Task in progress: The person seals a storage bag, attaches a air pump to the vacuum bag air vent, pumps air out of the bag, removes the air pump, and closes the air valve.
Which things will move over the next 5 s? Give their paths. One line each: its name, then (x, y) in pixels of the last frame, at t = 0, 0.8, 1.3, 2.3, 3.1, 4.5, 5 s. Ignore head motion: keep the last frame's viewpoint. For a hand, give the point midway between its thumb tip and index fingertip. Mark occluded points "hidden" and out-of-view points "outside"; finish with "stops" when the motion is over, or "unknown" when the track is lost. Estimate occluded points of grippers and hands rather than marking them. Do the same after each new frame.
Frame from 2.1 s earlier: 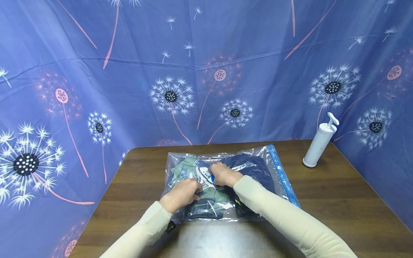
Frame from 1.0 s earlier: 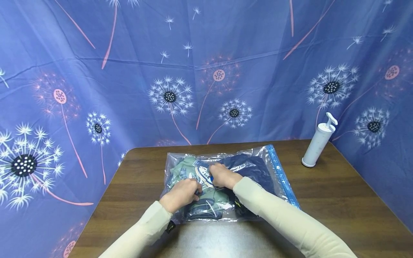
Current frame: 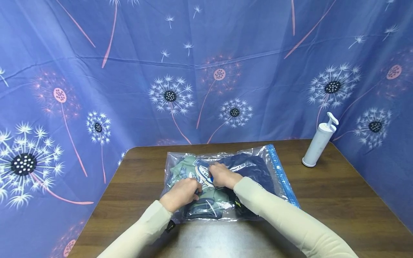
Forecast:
blue valve cap: (214, 177) (215, 176) hidden hidden (226, 173) hidden hidden
right hand: (218, 181) (216, 175) (217, 181) (217, 180) (233, 177) unknown

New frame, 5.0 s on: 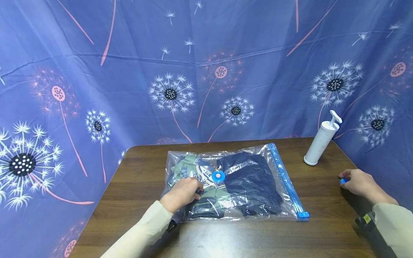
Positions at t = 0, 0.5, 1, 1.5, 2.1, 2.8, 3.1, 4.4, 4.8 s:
white hand air pump: (321, 141) (321, 141) (321, 141) (321, 141) (320, 142) (300, 140) (288, 135) (217, 158) (217, 158)

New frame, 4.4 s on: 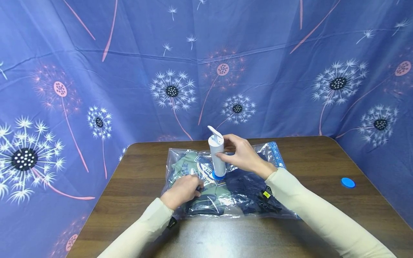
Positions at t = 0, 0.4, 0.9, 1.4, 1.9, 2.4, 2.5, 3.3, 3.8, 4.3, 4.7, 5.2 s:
left hand: (204, 195) (204, 195) (204, 195) (204, 195) (204, 195) (204, 195) (204, 195) (207, 190) (221, 166) (222, 164) stops

